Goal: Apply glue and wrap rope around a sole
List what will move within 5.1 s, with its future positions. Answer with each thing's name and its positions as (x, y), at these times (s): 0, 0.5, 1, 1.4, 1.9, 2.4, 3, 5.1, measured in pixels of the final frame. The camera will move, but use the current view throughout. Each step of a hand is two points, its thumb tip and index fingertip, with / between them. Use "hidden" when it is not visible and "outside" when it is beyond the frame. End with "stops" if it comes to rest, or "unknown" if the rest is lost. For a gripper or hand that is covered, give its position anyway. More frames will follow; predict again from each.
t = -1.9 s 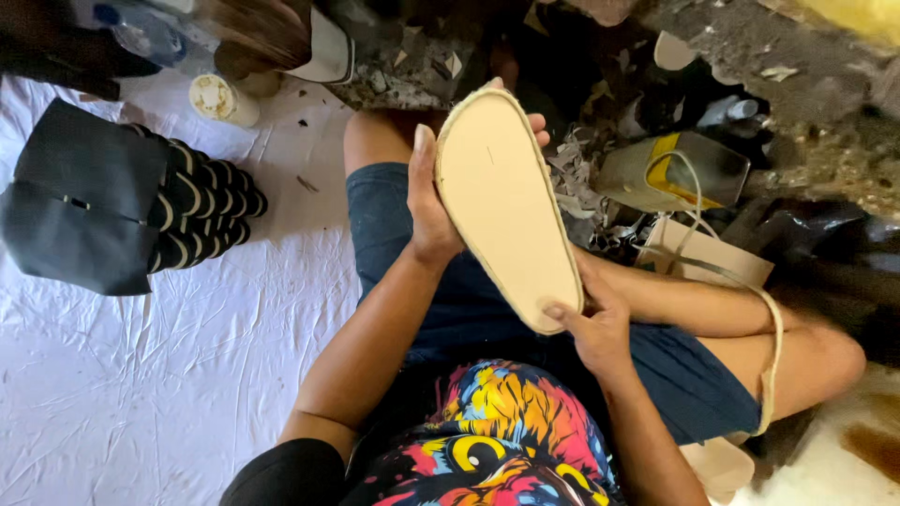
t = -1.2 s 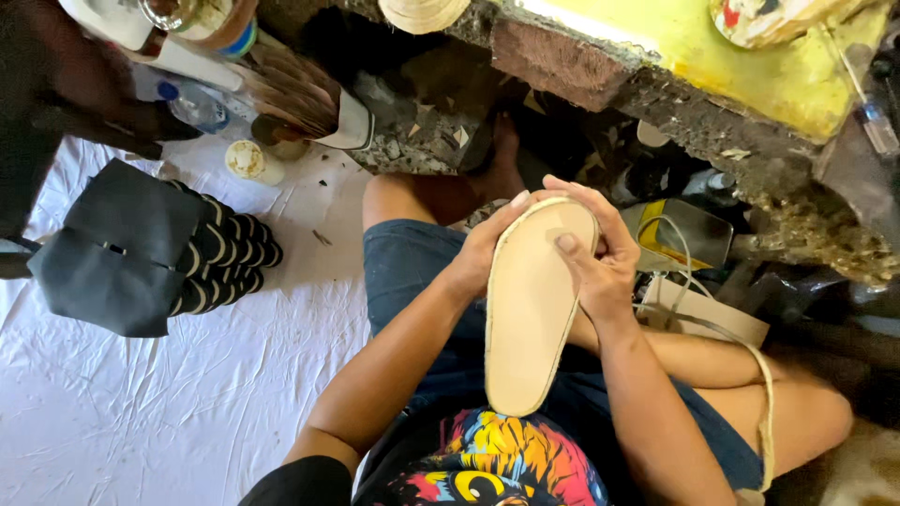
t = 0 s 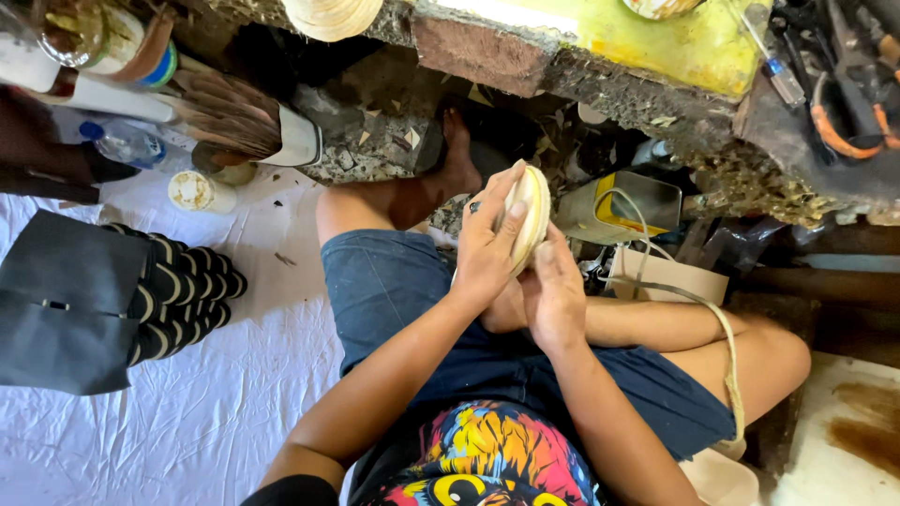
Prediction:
rope-edged beige sole: (529, 218) (515, 250) (510, 323) (496, 297) (548, 246) (592, 249) (545, 299) outside
braided jute rope: (730, 344) (730, 344) (730, 344) (730, 344) (730, 344) (730, 344) (730, 344) (607, 306)
left hand: (524, 204)/(523, 162) (526, 275)/(509, 200) (549, 390)/(544, 279) (515, 272)/(514, 209) (555, 166)/(566, 130) (645, 160)/(657, 118) (537, 232)/(537, 206) (621, 293)/(624, 268)
right hand: (542, 245)/(536, 214) (484, 309)/(509, 263) (530, 285)/(522, 278) (544, 302)/(581, 245) (610, 240)/(668, 159) (646, 304)/(745, 226) (570, 313)/(598, 252) (597, 321)/(603, 300)

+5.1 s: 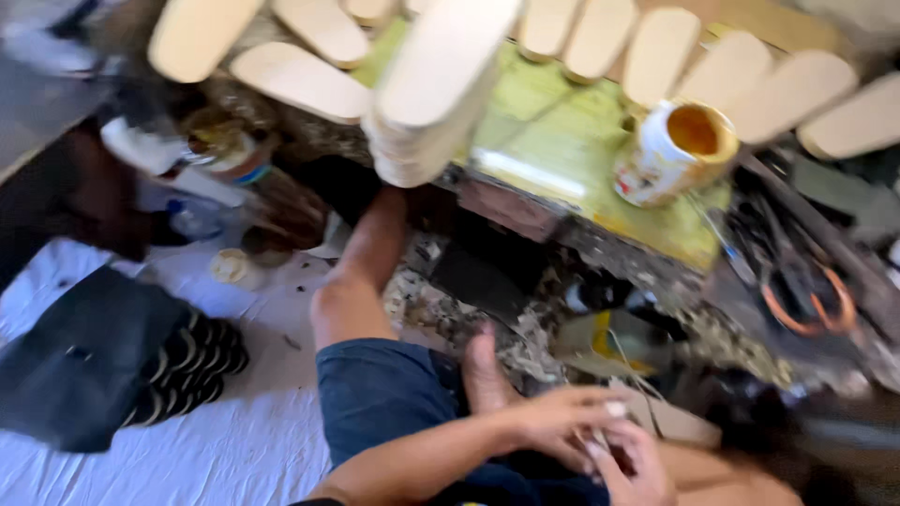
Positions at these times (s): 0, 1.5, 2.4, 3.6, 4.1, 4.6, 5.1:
braided jute rope: (602, 439) outside (653, 389) (685, 447) (558, 413) (650, 451) outside
square yellow tin can: (612, 344) (612, 344) (612, 344) (596, 362) (607, 361) (616, 345) (616, 345)
left hand: (614, 425)/(617, 402) (189, 386)/(209, 376) (575, 422)/(559, 396) (573, 382)/(583, 361) (581, 379)/(598, 359) (608, 386)/(612, 423) (562, 473)/(565, 413)
right hand: (591, 451)/(598, 431) (536, 505)/(528, 490) (609, 348)/(618, 361) (765, 431)/(757, 435) (614, 444)/(580, 465) (702, 395)/(678, 380) (851, 496)/(867, 480)

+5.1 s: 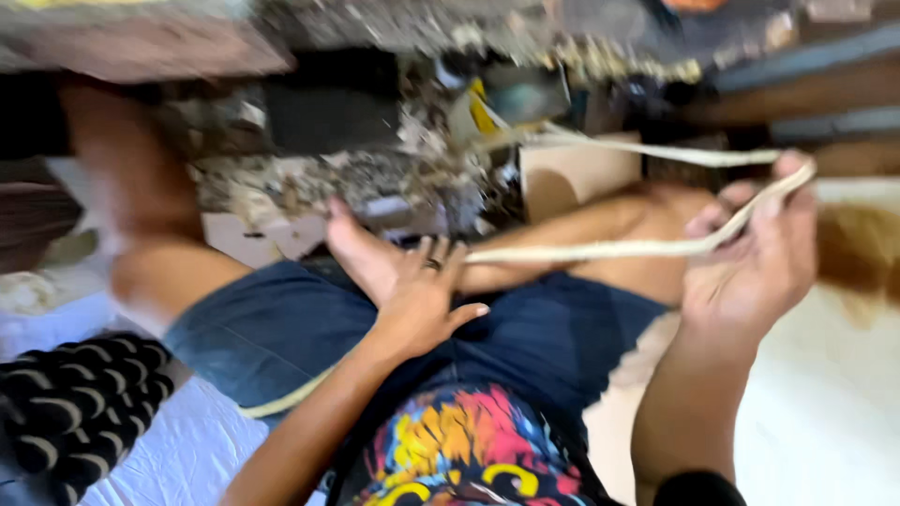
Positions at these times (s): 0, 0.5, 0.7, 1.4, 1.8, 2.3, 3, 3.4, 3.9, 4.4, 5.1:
braided jute rope: (647, 249) (595, 311) (591, 326) (513, 287) (496, 304) (522, 272) (429, 229) (380, 264) (461, 282) (470, 289) (475, 292)
left hand: (485, 308)/(464, 245) (510, 347)/(515, 339) (538, 343)/(539, 341) (416, 339)/(434, 324) (397, 321)/(413, 317) (364, 273)/(379, 265) (348, 229)/(351, 194) (320, 214)/(338, 208) (300, 248)/(278, 204) (371, 208)/(373, 205) (343, 227)/(341, 227)
right hand: (771, 197)/(788, 162) (756, 248)/(745, 271) (668, 285)/(669, 270) (745, 250)/(741, 232) (578, 304)/(572, 291) (686, 294)/(672, 272) (441, 223)/(430, 214) (381, 280)/(374, 262) outside outside outside

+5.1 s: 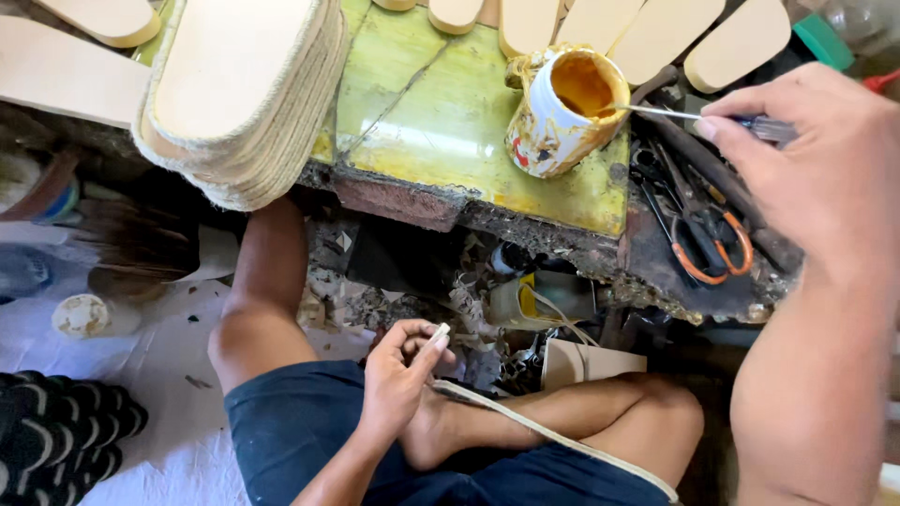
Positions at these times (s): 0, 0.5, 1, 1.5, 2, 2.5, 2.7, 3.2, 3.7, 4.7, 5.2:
braided jute rope: (527, 422) (501, 404) (504, 396) (509, 396) (500, 398) (507, 401) (506, 399) (520, 406) (532, 414) (440, 367) (322, 416)
blue-handled screwdriver: (710, 118) (548, 313) (507, 316) (514, 328) (507, 330) (504, 332) (501, 335) (525, 326) (553, 309) (617, 182) (617, 182)
left hand: (442, 337)/(437, 337) (460, 304)/(451, 287) (464, 313)/(458, 300) (469, 320)/(461, 308) (466, 317)/(457, 305) (461, 322)/(452, 309) (460, 321)/(451, 308) (463, 333)/(450, 320) (454, 333)/(440, 317) (325, 271)/(285, 233) (192, 368)/(140, 348)
right hand: (710, 116)/(712, 101) (555, 324)/(552, 308) (517, 325)/(515, 314) (522, 338)/(520, 326) (514, 340)/(512, 327) (514, 341)/(513, 330) (512, 346)/(508, 335) (535, 345)/(533, 334) (564, 333)/(563, 322) (513, 429)/(543, 444) (396, 319)/(401, 322)

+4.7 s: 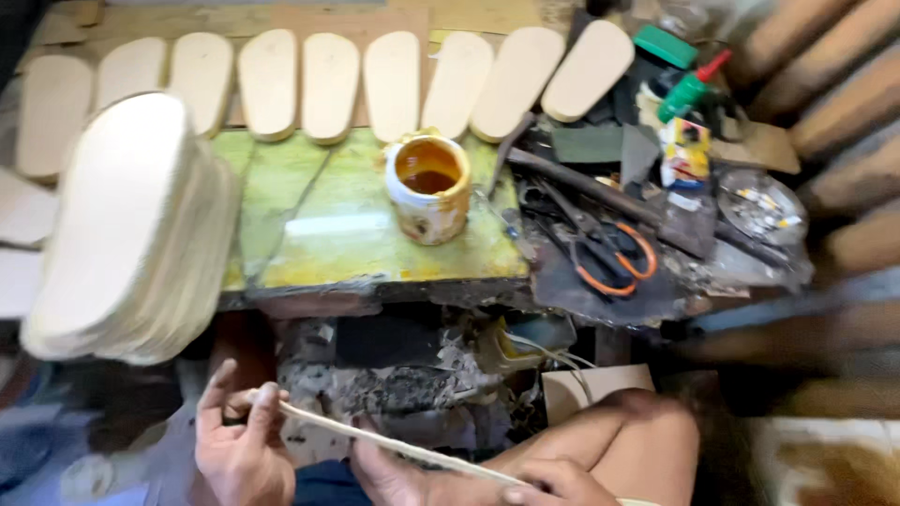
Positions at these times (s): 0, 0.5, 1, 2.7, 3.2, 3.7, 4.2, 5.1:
braided jute rope: (408, 450) outside outside hidden hidden hidden hidden hidden
plain beige sole: (516, 82) (516, 82) (516, 82) (531, 80) (527, 63) outside (531, 22) (532, 28)
left hand: (269, 392)/(226, 367) outside outside (219, 266)/(268, 268) (457, 133)/(470, 102) (455, 135)/(471, 103) (459, 135)/(468, 106) (454, 144)/(462, 116)
right hand: (505, 490)/(539, 498) (378, 404)/(383, 405) (399, 406)/(387, 386) (487, 152)/(488, 113) (485, 130)/(479, 108) outside (516, 64)/(511, 45) (538, 111)/(572, 77)

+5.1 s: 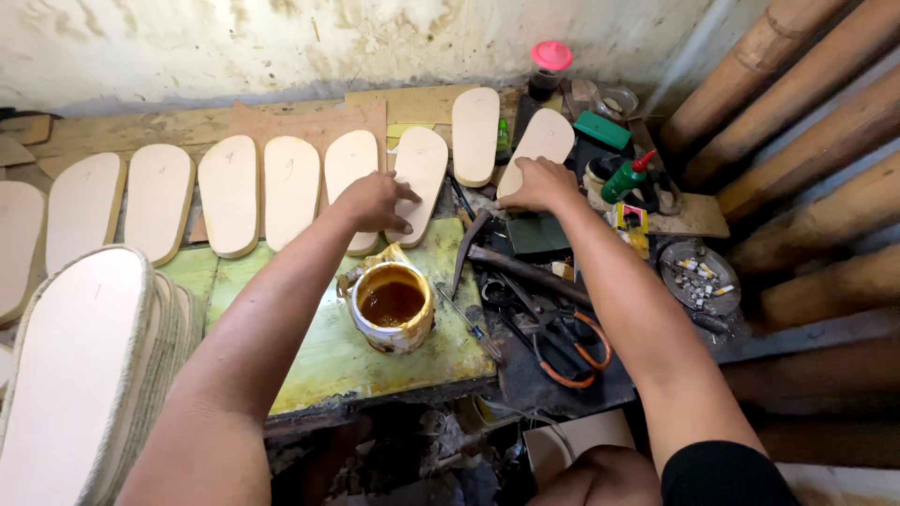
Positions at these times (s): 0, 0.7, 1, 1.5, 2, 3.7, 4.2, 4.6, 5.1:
plain beige sole: (537, 155) (541, 140) (545, 135) (550, 135) (589, 116) hidden hidden hidden (675, 302)
left hand: (412, 232)/(418, 203) (448, 173)/(453, 156) (503, 165)/(513, 136) (510, 168)/(522, 144) (522, 154)/(514, 165) (527, 168)/(508, 168) (536, 179)/(536, 188) (566, 158)/(545, 159) (583, 249)/(568, 219)
right hand: (488, 203)/(517, 165) (524, 173)/(534, 155) (531, 162)/(531, 158) (552, 145)/(557, 162) (616, 95)/(620, 125) unknown

